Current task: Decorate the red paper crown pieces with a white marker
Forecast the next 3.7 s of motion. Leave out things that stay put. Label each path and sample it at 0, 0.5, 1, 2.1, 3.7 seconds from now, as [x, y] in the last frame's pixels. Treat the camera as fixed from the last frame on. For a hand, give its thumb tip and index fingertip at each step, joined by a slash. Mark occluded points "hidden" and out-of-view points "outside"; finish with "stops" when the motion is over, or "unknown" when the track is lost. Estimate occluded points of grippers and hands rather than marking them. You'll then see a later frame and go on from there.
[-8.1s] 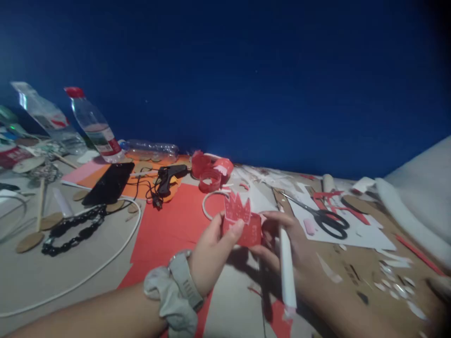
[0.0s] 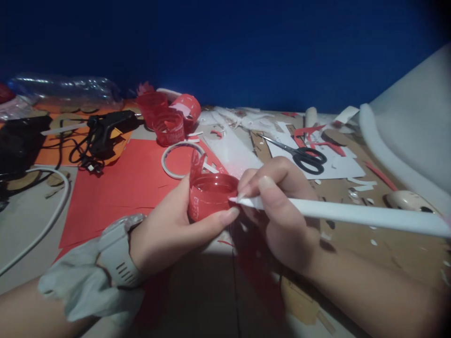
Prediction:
white marker with pink end: [343, 211] [338, 207] [334, 202] [330, 196] [321, 196]
left hand: [242, 211]/[237, 186] [242, 216]/[238, 189] [243, 216]/[234, 185] [217, 185]/[231, 189] [210, 179]/[231, 189]

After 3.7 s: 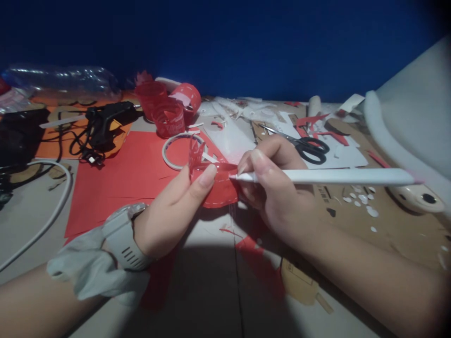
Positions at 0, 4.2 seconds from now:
white marker with pink end: [326, 177] [351, 208]
right hand: [253, 153]/[254, 177] [276, 171]/[257, 196]

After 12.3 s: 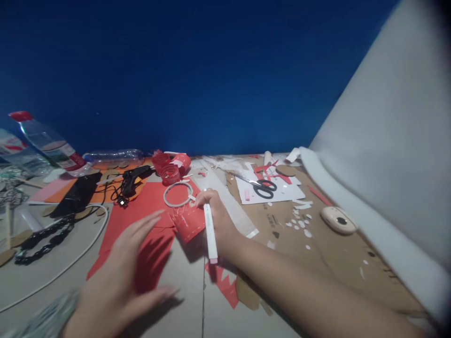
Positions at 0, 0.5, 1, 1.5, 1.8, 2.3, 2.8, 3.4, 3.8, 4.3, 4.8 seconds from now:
red paper crown: [188, 221] [187, 202] [191, 217] [194, 219] [195, 219] [194, 218] stops
white marker with pink end: [211, 233] [208, 223] [226, 209] [225, 201] [225, 200] [223, 201] stops
right hand: [195, 224]/[199, 208] [191, 217]/[193, 193] [196, 200]/[199, 211] [200, 198]/[205, 211] [200, 199]/[205, 212] [199, 199]/[205, 213] [200, 200]/[205, 212] [198, 201]/[204, 215] [199, 198]/[202, 212] [197, 199]/[203, 213] [197, 201]/[204, 215]

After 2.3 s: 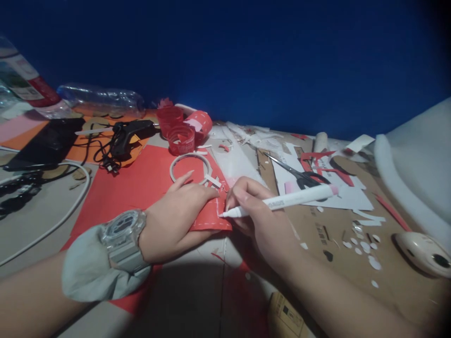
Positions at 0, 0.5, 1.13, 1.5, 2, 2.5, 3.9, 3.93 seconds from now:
left hand: [223, 227]/[221, 200] [224, 227]/[221, 199] [222, 223]/[220, 199] [223, 224]/[221, 199] [223, 225]/[220, 200] [230, 233]/[220, 201] stops
right hand: [231, 189]/[237, 212] [231, 189]/[237, 211] [229, 191]/[235, 215] [231, 186]/[233, 209] [229, 188]/[235, 213] [228, 192]/[237, 216] [226, 193]/[232, 218] [225, 194]/[232, 219]

